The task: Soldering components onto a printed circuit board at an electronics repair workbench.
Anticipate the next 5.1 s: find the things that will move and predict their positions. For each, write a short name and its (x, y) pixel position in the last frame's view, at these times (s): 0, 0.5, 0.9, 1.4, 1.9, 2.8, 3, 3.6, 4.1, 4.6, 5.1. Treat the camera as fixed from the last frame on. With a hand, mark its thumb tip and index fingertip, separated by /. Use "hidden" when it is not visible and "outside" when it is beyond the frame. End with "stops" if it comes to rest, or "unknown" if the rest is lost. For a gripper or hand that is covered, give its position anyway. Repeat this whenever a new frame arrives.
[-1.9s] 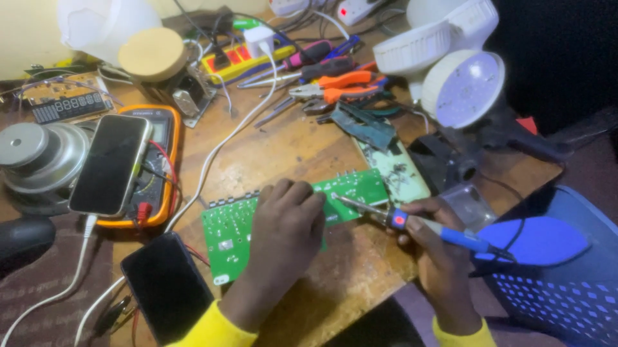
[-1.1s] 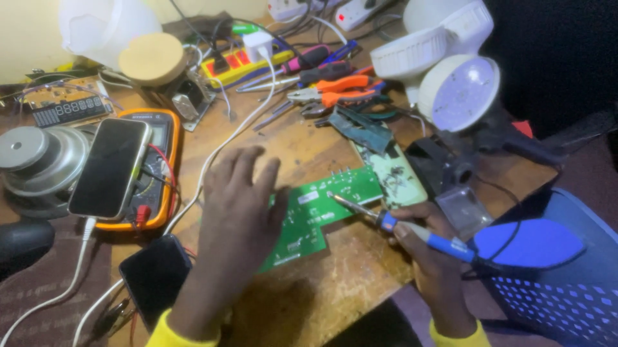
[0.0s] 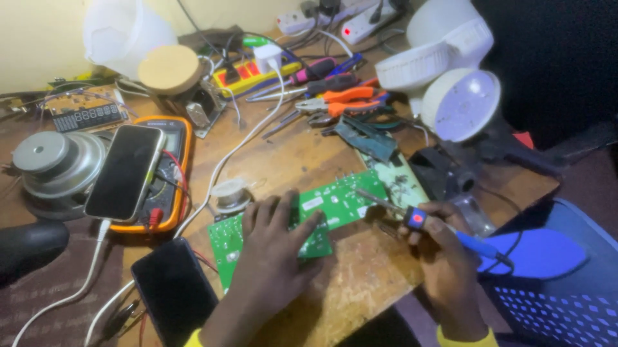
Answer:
green printed circuit board: (297, 222) (269, 218) (304, 237) (280, 261) (284, 266) (283, 275) (289, 267) (286, 266) (288, 267) (296, 256) (276, 228)
blue soldering iron: (428, 224) (449, 212) (447, 218) (439, 217) (437, 220) (439, 218) (439, 219) (435, 219) stops
left hand: (328, 259)/(321, 213) (257, 228)/(277, 191) (271, 214)/(296, 217) (275, 213)/(277, 215) (283, 214)/(265, 232) (279, 247)/(276, 239) (290, 270)/(272, 287) (319, 296)/(302, 271) (321, 296)/(305, 255) (341, 335)/(344, 284) (242, 276)/(250, 233)
right hand: (431, 221)/(423, 210) (463, 213)/(448, 195) (462, 213)/(440, 200) (456, 214)/(435, 199) (452, 215)/(432, 202) (451, 215)/(433, 201) (451, 214)/(433, 202) (448, 216)/(430, 203) (440, 220)/(426, 205) (436, 216)/(423, 204) (443, 216)/(428, 202)

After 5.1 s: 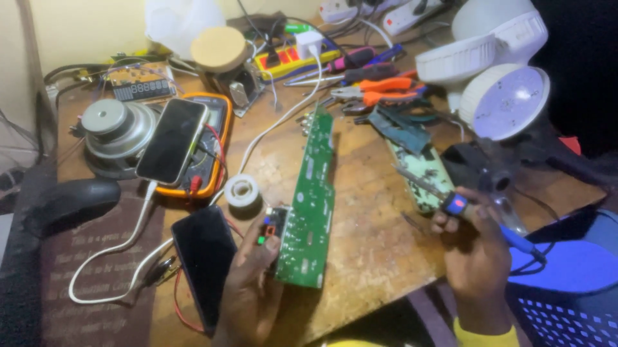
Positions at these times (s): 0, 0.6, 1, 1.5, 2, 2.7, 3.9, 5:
green printed circuit board: (311, 200) (323, 210) (324, 210) (326, 212) (325, 212) (325, 209) (325, 207) (326, 204)
blue soldering iron: (465, 211) (464, 225) (456, 233) (454, 237) (429, 243) (427, 243) (427, 244) (426, 271)
left hand: (277, 241)/(285, 205) (308, 273)/(306, 227) (309, 268)/(305, 224) (305, 261)/(302, 223) (305, 261)/(303, 223) (310, 260)/(304, 222) stops
right hand: (478, 208)/(462, 194) (479, 212)/(457, 213) (468, 217)/(449, 222) (466, 223)/(442, 225) (433, 236)/(421, 228) (427, 232)/(410, 232) (427, 234)/(415, 235) (429, 262)/(419, 261)

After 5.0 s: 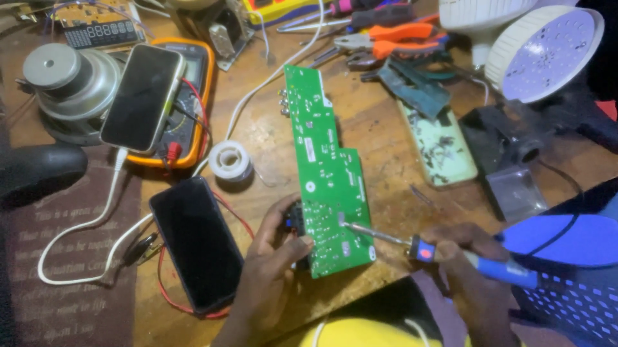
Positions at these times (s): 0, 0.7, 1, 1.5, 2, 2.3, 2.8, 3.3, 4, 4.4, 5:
green printed circuit board: (325, 177) (324, 182) (322, 176) (317, 165) (320, 156) (320, 154) (321, 153) (320, 151) stops
blue soldering iron: (438, 254) (436, 252) (444, 245) (445, 237) (439, 220) (411, 227) (418, 227) (417, 230) (416, 234) (411, 246) (419, 216)
left hand: (311, 240)/(304, 196) (310, 242)/(304, 198) (304, 230)/(296, 185) (333, 252)/(303, 203) (325, 243)/(301, 193) (327, 241)/(302, 188) stops
right hand: (443, 246)/(430, 242) (444, 254)/(439, 247) (457, 241)/(435, 223) (444, 249)/(438, 218) (444, 216)/(425, 201) (411, 223)/(394, 211) (414, 223)/(400, 209) (411, 224)/(403, 218) (411, 232)/(403, 232) (406, 254)/(393, 251) (422, 196)/(397, 206)

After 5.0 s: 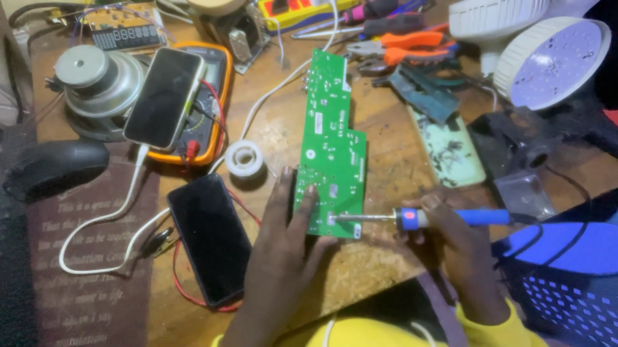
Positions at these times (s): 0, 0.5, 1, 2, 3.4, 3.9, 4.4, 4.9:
right hand: (429, 199)/(405, 208) (427, 194)/(418, 202) (422, 209)/(412, 209) (425, 214)/(418, 215) (421, 211)/(413, 209) (420, 212)/(413, 215) (425, 210)/(418, 214) (428, 209)/(420, 214)

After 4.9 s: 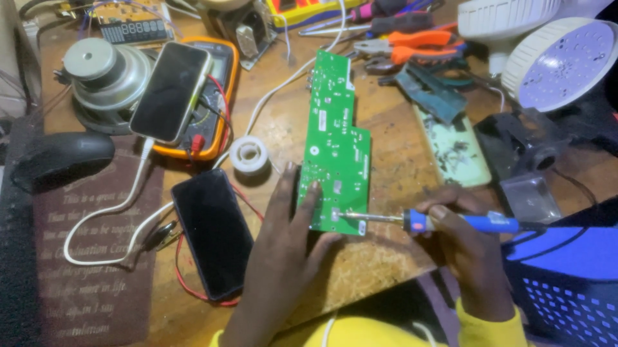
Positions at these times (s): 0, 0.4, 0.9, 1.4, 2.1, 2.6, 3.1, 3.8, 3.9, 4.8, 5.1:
green printed circuit board: (334, 147) (334, 148) (334, 149) (334, 148) (340, 154) (341, 154) (319, 147) (347, 190) (351, 192) (356, 197) (356, 196)
blue soldering iron: (435, 223) (439, 221) (442, 216) (441, 212) (564, 219) (617, 205) (566, 197) stops
left hand: (341, 234)/(317, 182) (341, 234)/(316, 183) (341, 234)/(316, 183) (339, 233)/(316, 182) (330, 236)/(310, 183) (323, 231)/(314, 184) (286, 216)/(279, 174) (324, 249)/(349, 252) (327, 252)/(361, 307) (234, 204)/(197, 177) (242, 209)/(198, 172)
right hand: (433, 208)/(425, 213) (437, 208)/(428, 211) (441, 203)/(433, 206) (444, 201)/(432, 199) (584, 216)/(574, 217) outside (523, 239)/(498, 212) (411, 183)/(407, 156) (412, 184)/(409, 161) (406, 189)/(395, 177) (404, 188)/(395, 178)

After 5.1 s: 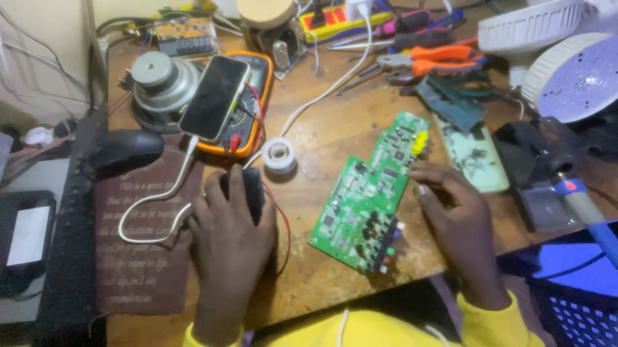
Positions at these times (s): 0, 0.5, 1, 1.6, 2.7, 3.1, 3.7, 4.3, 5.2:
green printed circuit board: (374, 193) (376, 189) (370, 188) (377, 181) (375, 169) (372, 176) (372, 168) (364, 171) (361, 151)
left hand: (271, 201)/(235, 166) (387, 257)/(368, 218) (401, 285)/(385, 223) (397, 278)/(389, 224) (355, 159)/(360, 152) (354, 166)/(351, 158) (347, 161)/(348, 155) (347, 165)/(347, 158) (340, 157)/(337, 147)
right hand: (419, 187)/(411, 178) (420, 186)/(410, 178) (411, 195)/(402, 189) (405, 195)/(398, 167) (405, 207)/(409, 154) (426, 189)/(403, 168) (407, 183)/(401, 159) (399, 186)/(394, 167) (433, 172)/(414, 148)

